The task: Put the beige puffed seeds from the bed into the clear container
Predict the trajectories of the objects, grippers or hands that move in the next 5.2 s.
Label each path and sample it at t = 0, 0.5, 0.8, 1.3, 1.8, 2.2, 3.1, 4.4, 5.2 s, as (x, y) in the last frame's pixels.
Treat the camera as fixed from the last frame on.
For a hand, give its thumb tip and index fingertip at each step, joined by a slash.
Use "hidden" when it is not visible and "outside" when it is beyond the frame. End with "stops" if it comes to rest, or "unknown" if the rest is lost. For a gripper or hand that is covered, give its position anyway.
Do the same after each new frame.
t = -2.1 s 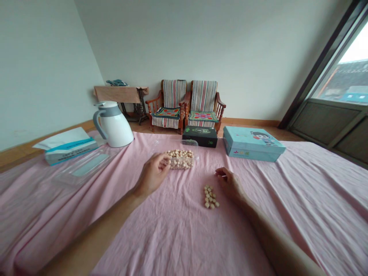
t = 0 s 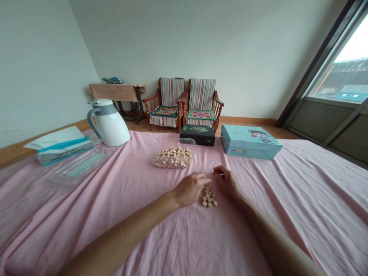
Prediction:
beige puffed seed: hidden (203, 186) (184, 153) hidden hidden hidden hidden hidden hidden
left hand: (204, 186)/(212, 185) (202, 189)/(205, 191) (183, 157)/(186, 154) (202, 190)/(211, 190) (180, 155)/(182, 147) (207, 194)/(212, 196) (207, 209)/(205, 204) (194, 163)/(197, 159) (200, 171)/(202, 172)

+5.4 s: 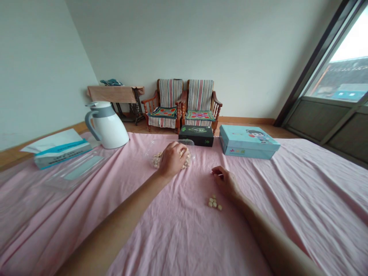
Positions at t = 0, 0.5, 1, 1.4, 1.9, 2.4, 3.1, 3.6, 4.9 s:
beige puffed seed: hidden hidden hidden (204, 197) (204, 196) (204, 196) (186, 157) hidden hidden
left hand: (187, 153)/(188, 152) (208, 197)/(214, 197) (213, 204)/(217, 204) (204, 200)/(210, 201) (192, 177)/(193, 178) (199, 182)/(202, 181) (188, 161)/(191, 160) (221, 215)/(220, 209) (202, 192)/(207, 193)

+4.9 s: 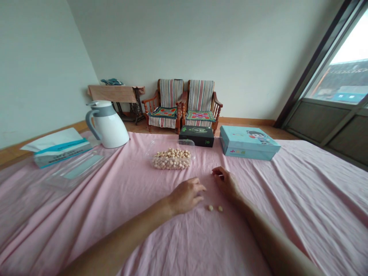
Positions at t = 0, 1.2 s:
beige puffed seed: (210, 208) (187, 161)
left hand: (202, 193)/(208, 193) (194, 164)/(197, 161)

